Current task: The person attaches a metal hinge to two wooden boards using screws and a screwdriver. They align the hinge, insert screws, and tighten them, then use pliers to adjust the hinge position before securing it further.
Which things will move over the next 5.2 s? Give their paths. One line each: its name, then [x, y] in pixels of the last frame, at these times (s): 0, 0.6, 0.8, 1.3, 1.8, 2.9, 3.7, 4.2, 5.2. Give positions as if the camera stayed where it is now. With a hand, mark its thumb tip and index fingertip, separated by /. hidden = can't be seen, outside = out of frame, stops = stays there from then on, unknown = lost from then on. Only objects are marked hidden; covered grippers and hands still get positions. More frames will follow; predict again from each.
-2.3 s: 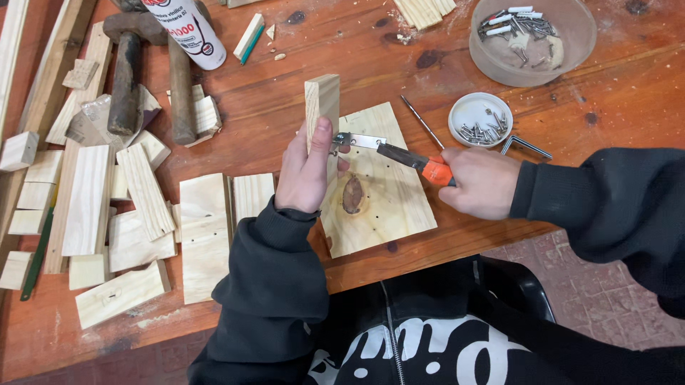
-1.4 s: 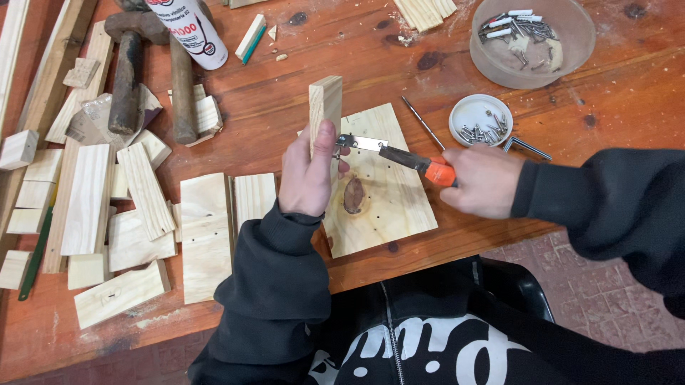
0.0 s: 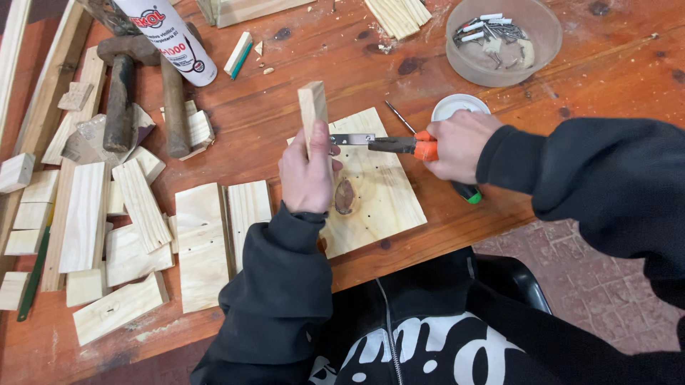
left hand: [319, 121]/[333, 147] [313, 126]/[322, 126] [315, 127]/[326, 132] [316, 128]/[327, 135] [317, 128]/[329, 139] [310, 130]/[325, 140] [334, 141]/[331, 136] [327, 142]/[324, 132] [328, 148]/[325, 142]
right hand: [430, 160]/[445, 152] [430, 163]/[439, 155] [433, 164]/[439, 155] [432, 167]/[436, 162] [432, 160]/[434, 153] [432, 167]/[435, 159] [436, 167]/[434, 158] [438, 164]/[439, 156] [422, 154]/[430, 141]

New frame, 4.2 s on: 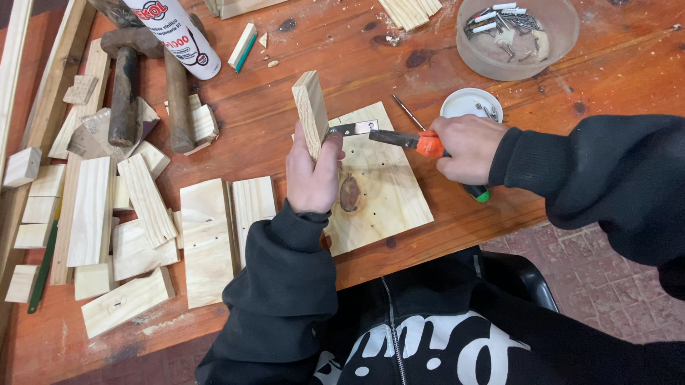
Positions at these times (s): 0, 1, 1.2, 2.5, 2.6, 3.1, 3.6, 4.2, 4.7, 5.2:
small wooden board with metal bracket: [310, 113] [312, 115] [328, 117] [312, 118] [309, 118] [309, 118] [276, 124] [299, 139] [289, 141] [261, 143]
orange-handled pliers: [421, 143] [413, 131] [425, 143] [413, 131] [412, 130] [408, 126] [426, 135] [402, 150] [321, 78] [262, 79]
left hand: [332, 136]/[329, 126] [333, 142]/[330, 136] [348, 145]/[342, 130] [329, 129]/[339, 137] [328, 128]/[338, 137] [334, 124]/[338, 137] [290, 118]/[300, 118] [294, 146]/[342, 107] [293, 124]/[303, 127] [260, 124]/[275, 126]
right hand: [446, 159]/[448, 151] [429, 149]/[439, 135] [442, 157]/[451, 149] [429, 144]/[439, 130] [427, 145]/[437, 130] [423, 141]/[436, 117] [440, 154]/[448, 141] [419, 170]/[418, 149] [330, 101]/[330, 69] [274, 90]/[248, 62]

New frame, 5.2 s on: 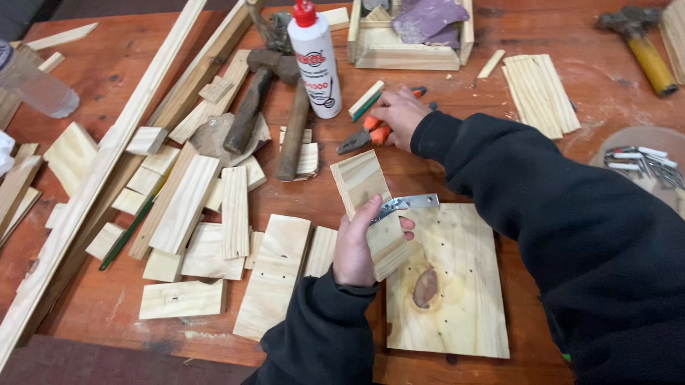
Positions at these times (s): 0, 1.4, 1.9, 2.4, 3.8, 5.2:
small wooden board with metal bracket: [370, 212] [454, 203] [444, 191] [443, 188] [445, 191] [449, 195]
orange-handled pliers: [375, 129] [359, 130] stops
left hand: [380, 198]/[388, 198] [411, 217]/[412, 197] [398, 205]/[395, 182] [395, 204]/[390, 187] [393, 202]/[393, 183] [438, 263]/[441, 245]
right hand: [384, 145]/[371, 114] [496, 212]/[509, 196] [488, 198]/[500, 180] [494, 204]/[512, 180] [449, 245]/[451, 246] [499, 255]/[496, 235]

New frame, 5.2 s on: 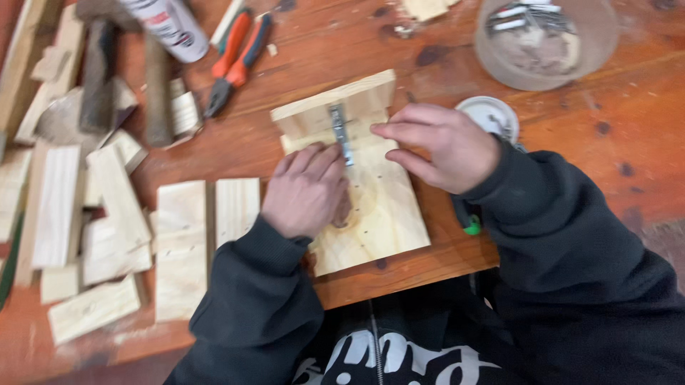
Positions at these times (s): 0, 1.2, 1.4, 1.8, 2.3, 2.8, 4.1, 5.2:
green and black screwdriver: [460, 205] [460, 205] [460, 205] [460, 205] [460, 205] [460, 205] [448, 175] [328, 54]
small metal screw: hidden [475, 134] [441, 134] [336, 138] [331, 139] hidden hidden hidden
left hand: [344, 183]/[343, 163] [371, 176]/[354, 154] [362, 181]/[345, 156] [355, 189]/[338, 161] [357, 196]/[336, 160] [360, 198]/[339, 160] [368, 202]/[342, 157] [361, 193]/[334, 158]
right hand: [387, 152]/[379, 133] [469, 138]/[470, 131] [442, 135]/[437, 133] [339, 131]/[337, 133] [338, 138]/[334, 139] [342, 140]/[335, 138] [450, 206]/[440, 205] [330, 57]/outside

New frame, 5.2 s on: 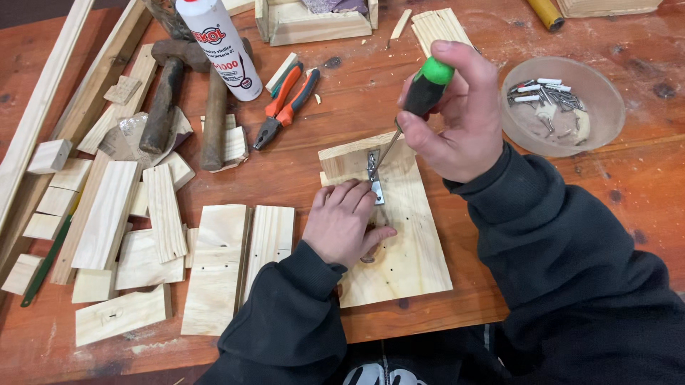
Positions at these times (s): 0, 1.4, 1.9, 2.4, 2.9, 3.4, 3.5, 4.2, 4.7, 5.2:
green and black screwdriver: [409, 113] [406, 112] [406, 110] [409, 109] [407, 114] [402, 124] [405, 125] [391, 133] [392, 124] [404, 121]
left hand: [394, 231]/[372, 197] [394, 230]/[371, 197] [394, 230]/[371, 198] [394, 230]/[371, 197] [395, 230]/[371, 199] [394, 230]/[373, 196] [395, 230]/[372, 196] [394, 229]/[372, 198] [387, 220]/[372, 192] [381, 210]/[373, 197]
right hand: [400, 114]/[430, 57] [393, 110]/[426, 51] [394, 108]/[429, 51] [399, 106]/[435, 48] [384, 122]/[430, 55] [395, 120]/[424, 69] [392, 120]/[428, 70] [406, 130]/[403, 88] [384, 113]/[418, 69] [394, 109]/[435, 70]

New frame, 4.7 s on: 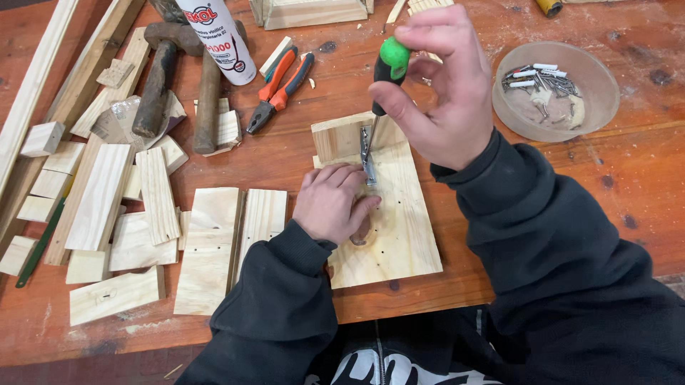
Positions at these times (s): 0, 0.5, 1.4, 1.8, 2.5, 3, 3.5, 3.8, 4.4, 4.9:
green and black screwdriver: [381, 98] [394, 96] [373, 122] [383, 104] [387, 108] [402, 123] [378, 115] [367, 108] [375, 108] [393, 101]
left hand: [380, 202]/[365, 175] [374, 192]/[366, 179] [377, 198]/[363, 189] [372, 174]/[368, 166] [376, 140]/[378, 133] [376, 148]/[380, 143] [371, 142]/[373, 135] [365, 142]/[369, 138] [368, 145]/[372, 131] [378, 145]/[380, 131]
right hand: [372, 85]/[405, 37] [382, 82]/[422, 40] [385, 116]/[381, 78] [362, 103]/[393, 48] [381, 90]/[407, 45] [366, 98]/[404, 90] [388, 109]/[375, 72] [361, 111]/[362, 62] [362, 99]/[381, 40] [384, 77]/[405, 40]

